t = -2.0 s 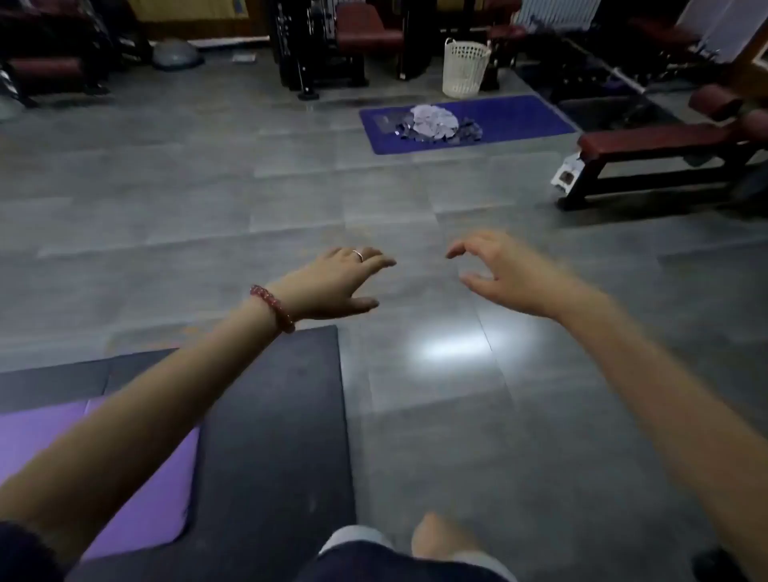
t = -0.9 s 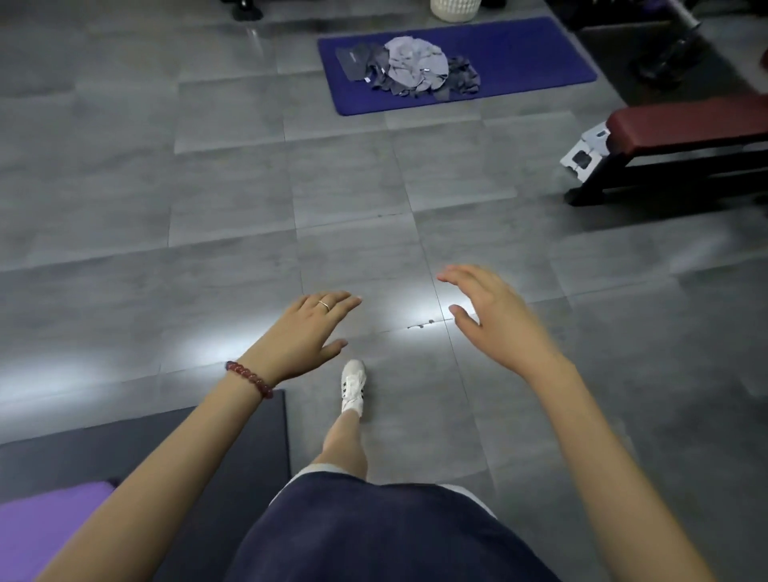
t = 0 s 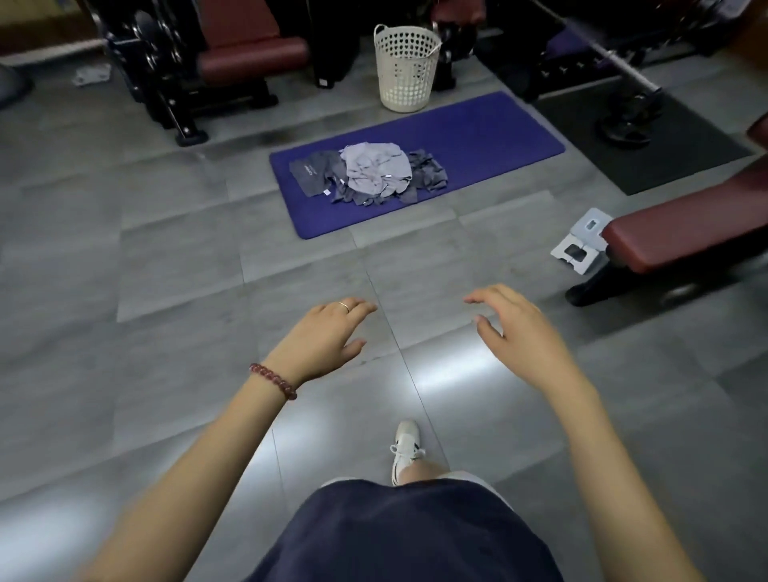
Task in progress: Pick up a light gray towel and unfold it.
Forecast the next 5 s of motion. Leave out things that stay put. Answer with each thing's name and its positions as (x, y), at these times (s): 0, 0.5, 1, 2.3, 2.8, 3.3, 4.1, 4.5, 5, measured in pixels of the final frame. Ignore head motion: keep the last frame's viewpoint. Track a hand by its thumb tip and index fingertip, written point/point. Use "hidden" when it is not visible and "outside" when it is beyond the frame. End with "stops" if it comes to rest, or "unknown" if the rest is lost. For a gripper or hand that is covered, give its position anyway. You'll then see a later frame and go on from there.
light gray towel: (377, 169) (377, 169) (377, 169) (377, 169) (377, 169) (380, 174) (443, 110) (462, 138) (463, 144)
left hand: (363, 336)/(374, 301) (376, 180)/(383, 158) (393, 72)/(399, 58) (425, 12)/(423, 11) (414, 123)/(407, 121) (384, 155)/(376, 147) (454, 122)/(457, 110) (464, 149)/(463, 147) (456, 131)/(453, 128)
right hand: (479, 317)/(467, 303) (461, 131)/(451, 128) (456, 35)/(448, 36) outside (433, 97)/(430, 96) (409, 151)/(399, 144) (450, 107)/(447, 98) (478, 132)/(479, 126) (456, 129)/(453, 129)

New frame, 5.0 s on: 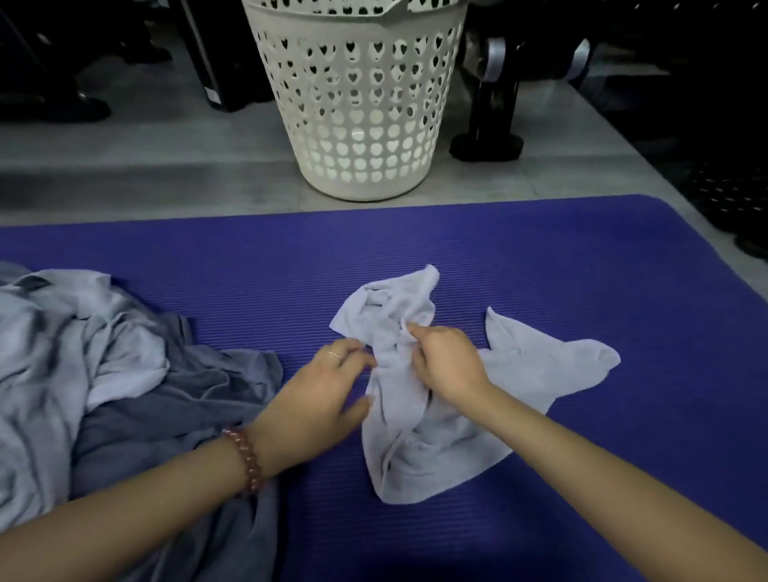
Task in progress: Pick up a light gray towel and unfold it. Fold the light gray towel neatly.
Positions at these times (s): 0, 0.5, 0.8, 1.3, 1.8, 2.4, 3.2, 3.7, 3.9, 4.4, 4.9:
light gray towel: (438, 408) (449, 379) (473, 419) (470, 431) (445, 482) (473, 356) (467, 404) (465, 410) (465, 400) (470, 367) (471, 396)
left hand: (379, 392)/(380, 356) (384, 417)/(340, 324) (405, 464)/(416, 401) (347, 447)/(381, 429) (457, 373)/(442, 352) (409, 269)/(380, 226) (347, 481)/(359, 449) (327, 464)/(348, 441) (321, 434)/(347, 422) (304, 408)/(327, 383) (322, 501)/(331, 457)
right hand: (418, 343)/(412, 331) (456, 285)/(459, 295) (517, 471)/(506, 502) (552, 537)/(534, 523) (548, 372)/(545, 372) (538, 222)/(567, 203) (554, 544)/(586, 539) outside/(604, 556) (607, 494)/(614, 514) (621, 436)/(634, 415) (620, 518)/(631, 496)

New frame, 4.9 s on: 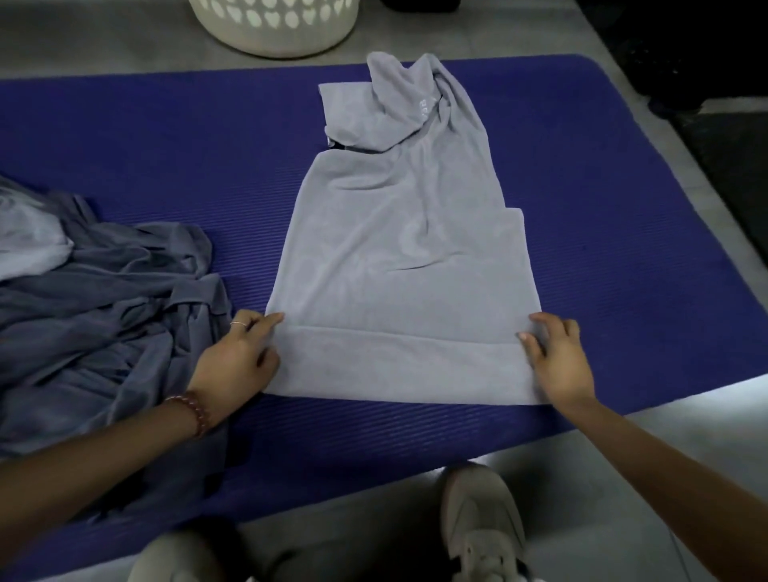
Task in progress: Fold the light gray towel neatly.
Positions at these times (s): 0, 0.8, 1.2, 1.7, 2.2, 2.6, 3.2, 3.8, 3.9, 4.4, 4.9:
light gray towel: (406, 252) (406, 251) (408, 256) (397, 242) (417, 258) (408, 273) (417, 238) (406, 270) (411, 273) (406, 281) (403, 279)
left hand: (271, 350)/(275, 315) (301, 337)/(302, 297) (316, 315)/(310, 263) (343, 135)/(342, 125) (423, 221)/(423, 228) (388, 315)/(412, 323) (306, 181)/(311, 175) (296, 349)/(305, 345) (287, 354)/(293, 353) (262, 386)/(283, 377) (246, 366)/(261, 363)
right hand: (524, 331)/(535, 316) (508, 340)/(511, 307) (505, 302)/(512, 281) (418, 144)/(426, 125) (432, 162)/(471, 149) (399, 240)/(415, 209) (542, 182)/(537, 155) (532, 327)/(545, 322) (541, 335)/(565, 316) (544, 378)/(532, 361) (535, 365)/(538, 335)

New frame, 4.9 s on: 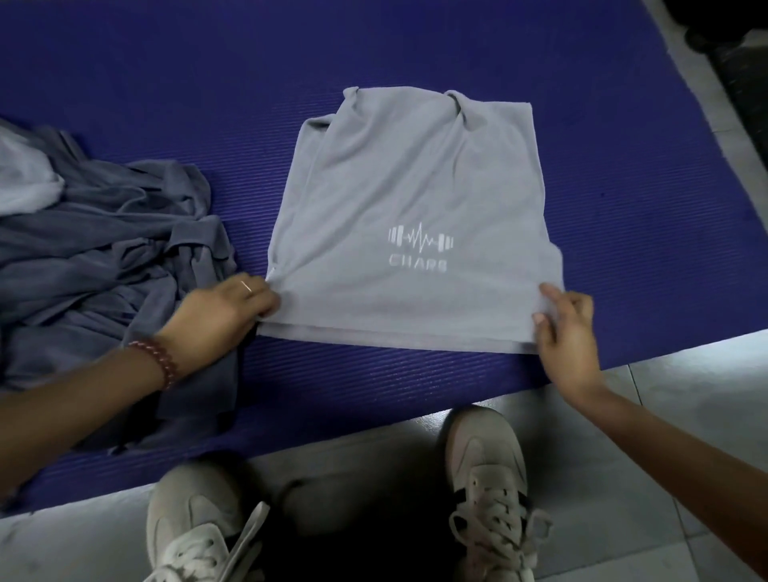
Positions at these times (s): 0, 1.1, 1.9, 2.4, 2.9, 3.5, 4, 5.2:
light gray towel: (412, 222) (417, 227) (448, 34) outside (406, 145) (405, 260) (406, 239) (407, 214)
left hand: (251, 309)/(266, 306) (282, 328)/(284, 297) outside (244, 18)/(253, 10) (278, 225)/(299, 197) (297, 242)/(300, 247) (324, 115)/(292, 87) (280, 73)/(280, 67)
right hand: (544, 312)/(549, 283) (552, 329)/(561, 304) outside (660, 54)/(645, 33) (552, 224)/(546, 228) (528, 240)/(532, 249) (493, 100)/(510, 91) (554, 73)/(550, 83)

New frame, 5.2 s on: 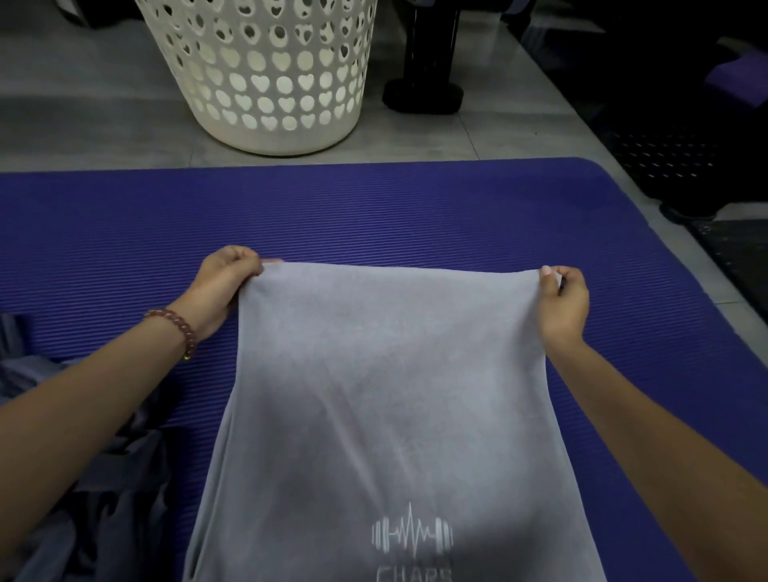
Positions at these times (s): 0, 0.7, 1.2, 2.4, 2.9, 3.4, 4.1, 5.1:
light gray towel: (396, 420) (401, 425) (399, 421) (398, 416) (393, 418) (390, 412) (390, 409) (390, 457)
left hand: (261, 263)/(260, 262) (250, 278)/(257, 271) (244, 259)/(255, 260) (266, 261)/(262, 259) (259, 259)/(253, 259) (249, 265)/(240, 280) (320, 317)/(321, 278) (254, 436)/(266, 388)
right hand: (551, 266)/(547, 273) (544, 270)/(538, 276) (537, 264)/(537, 275) (523, 277)/(512, 272) (515, 285)/(514, 282) (509, 268)/(510, 280) (467, 308)/(468, 271) (440, 461)/(436, 423)

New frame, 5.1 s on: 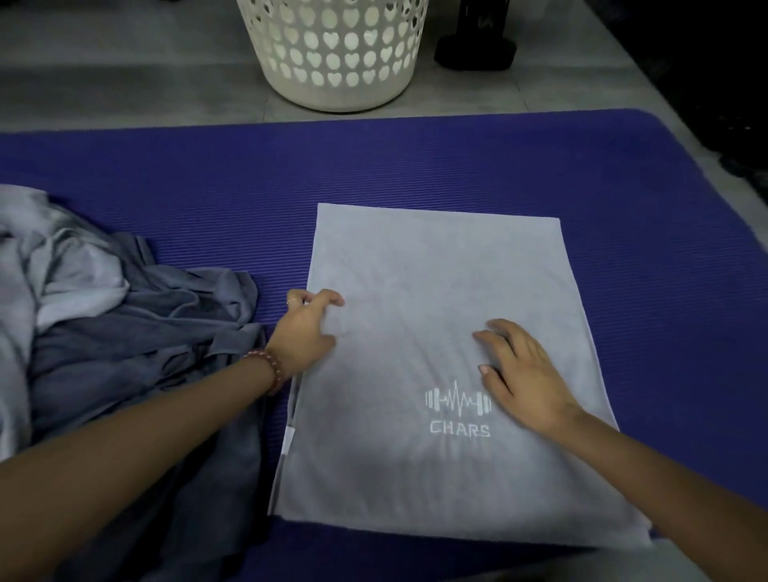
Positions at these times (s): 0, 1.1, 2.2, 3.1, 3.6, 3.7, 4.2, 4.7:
light gray towel: (442, 360) (442, 363) (444, 371) (451, 314) (440, 278) stops
left hand: (330, 337)/(338, 301) (303, 393)/(303, 365) (304, 521)/(345, 486) (326, 306)/(318, 306) (332, 214)/(316, 213) (334, 229)/(316, 223) (328, 208)/(322, 223) (332, 204)/(320, 196)
right hand: (485, 364)/(481, 339) (560, 459)/(559, 407) (618, 478)/(609, 458) (622, 320)/(635, 338) (557, 228)/(563, 243) (549, 230)/(572, 223) (568, 220)/(562, 225) (559, 229)/(564, 251)

